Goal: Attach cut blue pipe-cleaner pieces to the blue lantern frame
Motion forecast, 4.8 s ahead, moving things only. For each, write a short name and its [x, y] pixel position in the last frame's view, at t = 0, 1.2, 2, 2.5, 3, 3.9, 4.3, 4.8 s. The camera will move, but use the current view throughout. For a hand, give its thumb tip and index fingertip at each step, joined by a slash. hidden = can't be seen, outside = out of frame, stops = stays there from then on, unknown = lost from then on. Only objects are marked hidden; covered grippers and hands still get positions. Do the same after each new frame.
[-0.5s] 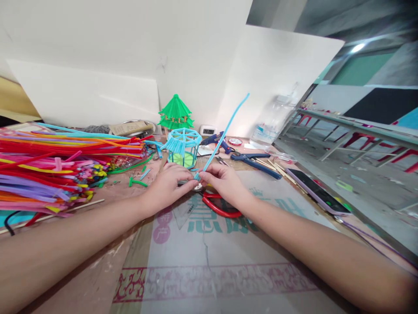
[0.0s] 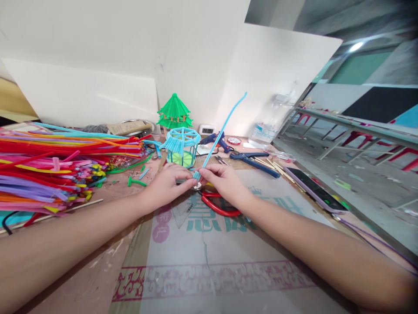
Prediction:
long blue pipe cleaner: [220, 134] [221, 122] [219, 135] [223, 131] [214, 135] [200, 0] [206, 56] [176, 39]
red and yellow scissors: [212, 197] [212, 197] [212, 197] [212, 197] [212, 197] [215, 173] [234, 154] [240, 175]
short blue pipe-cleaner piece: [196, 175] [196, 175] [196, 180] [197, 177] [194, 164] [169, 113] [173, 124] [165, 110]
left hand: [197, 182]/[194, 187] [197, 182]/[196, 186] [200, 189]/[195, 189] [199, 183]/[197, 186] [195, 171]/[190, 180] [178, 126]/[175, 142] [178, 132]/[174, 149] [175, 123]/[175, 137]
right hand: [199, 170]/[201, 182] [199, 169]/[199, 177] [197, 174]/[201, 181] [197, 173]/[203, 181] [214, 180]/[208, 175] [214, 185]/[201, 167] [234, 168]/[218, 157] [226, 188]/[215, 170]

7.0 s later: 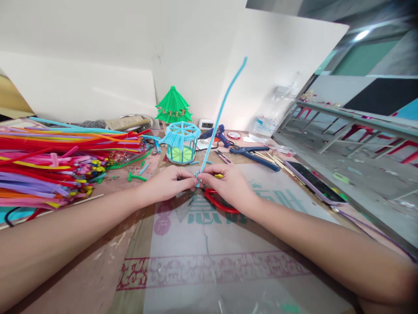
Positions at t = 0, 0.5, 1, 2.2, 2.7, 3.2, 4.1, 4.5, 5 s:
long blue pipe cleaner: [219, 117] [215, 124] [214, 117] [203, 122] [211, 50] outside [217, 88] [219, 88] [223, 93]
red and yellow scissors: [213, 195] [213, 195] [213, 195] [211, 187] [217, 178] [224, 168] [232, 164] stops
short blue pipe-cleaner piece: [197, 175] [198, 179] [198, 180] [193, 158] [190, 146] [182, 133] [189, 152] stops
left hand: [197, 182]/[196, 192] [198, 183]/[193, 192] [201, 188]/[196, 192] [199, 168]/[191, 179] [196, 156]/[190, 169] [187, 144]/[184, 158] [188, 163]/[189, 171] stops
right hand: [199, 175]/[198, 182] [196, 176]/[198, 180] [196, 175]/[200, 178] [219, 190]/[209, 177] unknown

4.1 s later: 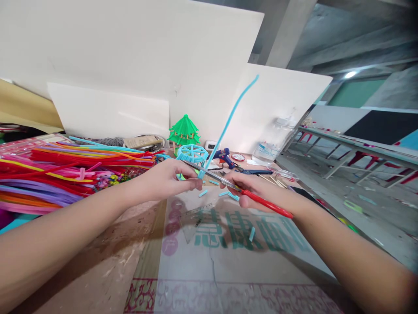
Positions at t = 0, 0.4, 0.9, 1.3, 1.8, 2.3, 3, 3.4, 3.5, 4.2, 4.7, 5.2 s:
long blue pipe cleaner: [227, 125] [229, 125] [231, 128] [223, 153] [214, 181] [218, 177] [224, 140] [219, 154] [230, 148] [213, 151] [225, 159] [219, 153]
red and yellow scissors: [239, 189] [239, 190] [239, 191] [235, 189] [209, 214] [214, 217] stops
short blue pipe-cleaner piece: [201, 174] [201, 176] [200, 177] [200, 181] [199, 176] [199, 185] [200, 184] [203, 188] [203, 189] [203, 190] [206, 194] [204, 197]
left hand: [200, 185]/[199, 192] [203, 186]/[199, 193] [201, 187]/[197, 194] [202, 188]/[188, 198] [203, 183]/[192, 193] [202, 191]/[192, 202] [204, 190]/[199, 201] [204, 194]/[199, 204] [204, 195]/[199, 205] [206, 198]/[200, 206] [206, 196]/[204, 196] [206, 202]/[202, 203]
right hand: [236, 201]/[226, 191] [232, 201]/[225, 194] [231, 199]/[221, 195] [228, 199]/[223, 194] [217, 219]/[203, 207] [208, 193]/[204, 195] [213, 181]/[218, 175] [207, 187]/[206, 186] [207, 188]/[207, 189] [203, 191]/[204, 194] [206, 188]/[209, 193] [204, 191]/[206, 196]

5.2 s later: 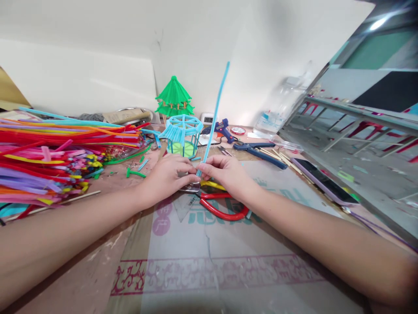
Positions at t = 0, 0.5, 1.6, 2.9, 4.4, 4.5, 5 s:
long blue pipe cleaner: [214, 118] [217, 119] [214, 122] [206, 120] [214, 122] stops
left hand: [200, 178]/[197, 180] [201, 180]/[197, 180] [201, 183]/[197, 186] [202, 176]/[197, 184] [201, 182]/[196, 183] [201, 182]/[197, 182] [200, 170]/[195, 185]

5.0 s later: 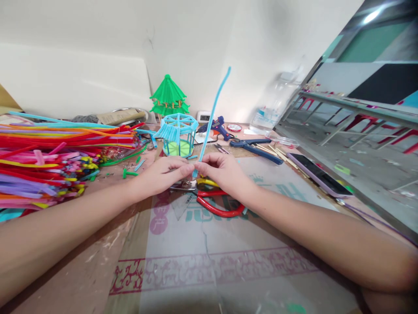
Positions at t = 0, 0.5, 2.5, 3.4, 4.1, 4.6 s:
long blue pipe cleaner: [210, 120] [214, 120] [200, 58] [200, 123] [201, 120] [202, 116]
red and yellow scissors: [205, 193] [205, 193] [205, 137] hidden [238, 175] [238, 175]
short blue pipe-cleaner piece: [194, 174] [194, 164] [190, 150] [190, 165] [192, 167] [193, 168]
left hand: [196, 168]/[191, 183] [198, 169]/[190, 178] [193, 159]/[184, 170] [192, 171]/[187, 180] [193, 174]/[191, 182] [193, 175]/[190, 184]
right hand: [193, 164]/[198, 171] [199, 171]/[199, 166] [207, 152]/[195, 147] unknown

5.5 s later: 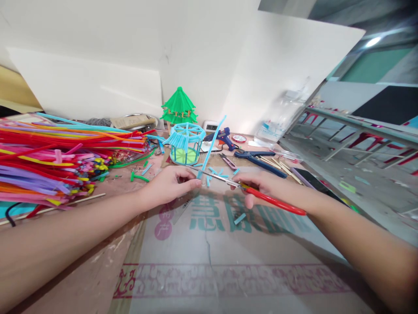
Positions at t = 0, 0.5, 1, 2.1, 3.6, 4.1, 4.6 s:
long blue pipe cleaner: [212, 146] [211, 152] [211, 152] [217, 144] [231, 145] [234, 144] [223, 137]
red and yellow scissors: [243, 187] [243, 181] [226, 198] stops
short blue pipe-cleaner piece: [199, 175] [196, 171] [196, 172] [187, 167] [198, 172] stops
left hand: [201, 182]/[195, 191] [198, 177]/[190, 187] [197, 176]/[192, 186] [189, 170]/[195, 165] [198, 176]/[198, 177] stops
right hand: [239, 202]/[232, 193] [237, 197]/[233, 189] [236, 201]/[219, 189] [216, 152]/[208, 153] [200, 171]/[195, 170] [201, 170]/[199, 175] [198, 171]/[199, 173]

